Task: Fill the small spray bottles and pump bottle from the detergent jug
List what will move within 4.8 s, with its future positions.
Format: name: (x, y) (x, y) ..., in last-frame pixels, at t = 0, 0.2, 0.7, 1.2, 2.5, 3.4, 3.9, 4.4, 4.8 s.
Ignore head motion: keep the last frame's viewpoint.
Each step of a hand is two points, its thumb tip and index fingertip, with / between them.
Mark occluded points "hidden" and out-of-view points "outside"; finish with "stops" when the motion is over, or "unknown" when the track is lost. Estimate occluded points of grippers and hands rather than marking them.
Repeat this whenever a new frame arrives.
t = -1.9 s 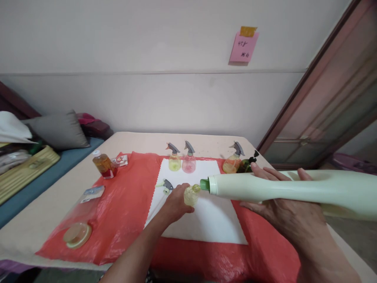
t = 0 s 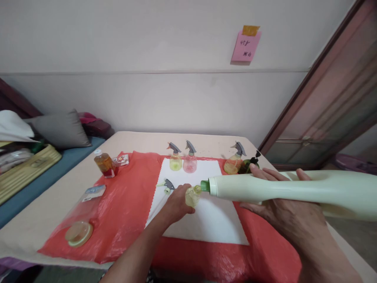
pale green detergent jug: (295, 189) (295, 189) (295, 189) (246, 177) (229, 172) stops
yellow spray bottle: (192, 197) (192, 197) (191, 195) (189, 188) (211, 186) (208, 187) (196, 196) (195, 192) (200, 192)
grey spray head with pale yellow trigger: (168, 186) (168, 186) (168, 186) (168, 186) (168, 186) (172, 167) (142, 161) (164, 161) (182, 167)
left hand: (194, 211)/(193, 188) (193, 212)/(193, 189) (194, 209)/(194, 187) (194, 198)/(188, 178) (172, 176)/(168, 168) (169, 173)/(168, 173) (140, 166)/(141, 158) (165, 166)/(161, 160) (185, 173)/(180, 165)
right hand: (241, 197)/(249, 169) (241, 197)/(248, 169) (243, 199)/(254, 166) (254, 175)/(255, 174) (220, 192)/(213, 183) (219, 192)/(210, 184) (207, 199)/(202, 188) (207, 197)/(204, 187) (211, 197)/(208, 185)

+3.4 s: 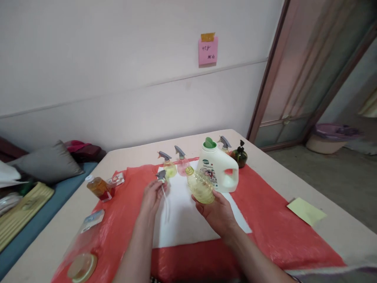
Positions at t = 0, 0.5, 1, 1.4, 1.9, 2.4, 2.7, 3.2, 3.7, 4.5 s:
yellow spray bottle: (200, 187) (192, 198) (189, 195) (193, 193) (194, 193) (190, 196) (191, 203) (186, 204) (188, 210) (186, 203)
grey spray head with pale yellow trigger: (162, 176) (131, 177) (149, 173) (165, 174) (165, 175) (161, 175) (168, 173) (162, 176) (165, 180) (160, 175)
left hand: (163, 182)/(161, 182) (132, 182)/(131, 174) (155, 177)/(150, 172) (173, 179)/(169, 172) (174, 181)/(169, 172) (168, 180)/(165, 177) (172, 181)/(170, 177) (170, 180)/(169, 178) (172, 183)/(172, 178) (166, 181)/(165, 177)
right hand: (210, 189)/(202, 184) (201, 199)/(196, 189) (199, 197)/(197, 187) (202, 196)/(200, 184) (203, 196)/(203, 184) (196, 203)/(201, 188) (200, 194)/(188, 205) (196, 196)/(188, 201) (197, 196)/(184, 210) (199, 196)/(185, 210)

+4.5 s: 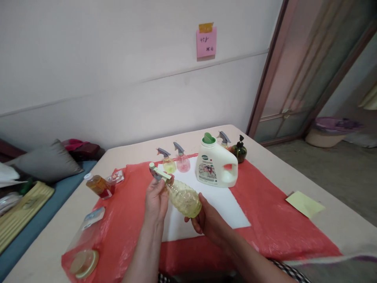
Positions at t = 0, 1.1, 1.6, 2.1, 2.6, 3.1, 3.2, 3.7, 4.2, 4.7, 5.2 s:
yellow spray bottle: (185, 199) (203, 193) (263, 174) (247, 163) stops
grey spray head with pale yellow trigger: (158, 172) (207, 173) (293, 146) (258, 146) stops
pink spray bottle: (183, 164) (183, 164) (183, 164) (183, 164) (183, 164) (181, 164) (178, 165) (189, 178) (190, 208) (211, 199) (203, 200)
grey spray head with pale green trigger: (178, 148) (178, 148) (178, 148) (178, 148) (178, 148) (177, 149) (174, 149) (193, 169) (182, 171) (131, 175) (159, 187)
left hand: (164, 178)/(163, 174) (209, 202)/(199, 181) (203, 194)/(196, 179) (198, 194)/(198, 185) (178, 182)/(180, 178) (165, 177)/(168, 175) (163, 177)/(166, 174) (191, 186)/(179, 170) (182, 183)/(185, 176) (137, 174)/(139, 175) (163, 183)/(160, 184)
right hand: (198, 192)/(184, 206) (197, 204)/(207, 180) (262, 163)/(271, 160) (249, 156)/(255, 153) (187, 184)/(190, 172) (176, 158)/(180, 155) (173, 162)/(178, 157) (181, 183)/(189, 176) (189, 201)/(185, 188) (203, 196)/(201, 187) (198, 195)/(195, 183)

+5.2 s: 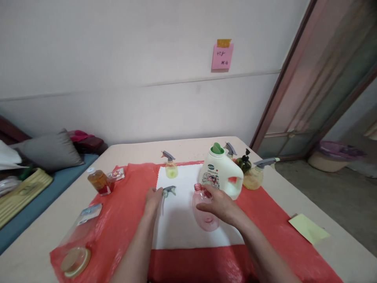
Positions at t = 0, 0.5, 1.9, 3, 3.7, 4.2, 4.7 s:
pale green detergent jug: (220, 172) (217, 172) (280, 181) (284, 180) (285, 179) stops
pink spray bottle: (205, 209) (185, 189) (192, 199) (194, 204) stops
left hand: (165, 186)/(162, 187) (193, 193)/(178, 178) (191, 214)/(191, 195) (190, 221)/(193, 199) (191, 222)/(194, 198) stops
right hand: (201, 203)/(199, 191) (223, 175)/(219, 179) (241, 195)/(250, 160) (238, 199)/(242, 165) stops

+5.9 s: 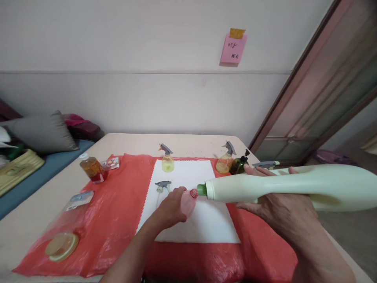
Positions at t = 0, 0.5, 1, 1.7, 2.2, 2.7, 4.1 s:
pale green detergent jug: (289, 185) (289, 185) (289, 185) (288, 185) (288, 185) (288, 185) (199, 169)
pink spray bottle: (188, 202) (188, 203) (188, 203) (189, 204) (189, 204) (189, 205) (159, 175)
left hand: (187, 217)/(187, 197) (187, 218)/(187, 197) (185, 219)/(187, 197) (185, 220)/(187, 197) (183, 221)/(188, 198) (184, 220)/(189, 198) (166, 177)/(151, 167)
right hand: (237, 198)/(243, 171) (237, 200)/(243, 171) (236, 199)/(243, 171) (234, 199)/(240, 170) (234, 199)/(240, 171) (235, 201)/(238, 169) (207, 166)/(206, 163)

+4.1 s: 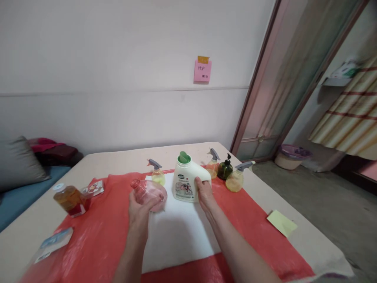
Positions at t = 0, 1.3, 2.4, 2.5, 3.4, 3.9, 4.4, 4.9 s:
pink spray bottle: (151, 194) (195, 199) (180, 216) (180, 215) (187, 207) (184, 209) (179, 214) (177, 219)
grey spray head with pale green trigger: hidden (157, 202) (124, 179) (133, 178) (156, 185) (151, 189) (155, 187) (155, 191)
left hand: (158, 195)/(141, 187) (158, 204)/(153, 205) (128, 190)/(125, 186) (137, 188)/(134, 187) (164, 194)/(160, 186) (158, 192)/(154, 186) stops
right hand: (196, 177)/(195, 173) (206, 196)/(197, 193) (191, 208)/(182, 199) (192, 207)/(182, 199) (194, 212)/(196, 193) (190, 221)/(194, 197) (187, 214)/(185, 202) (187, 209)/(174, 209)

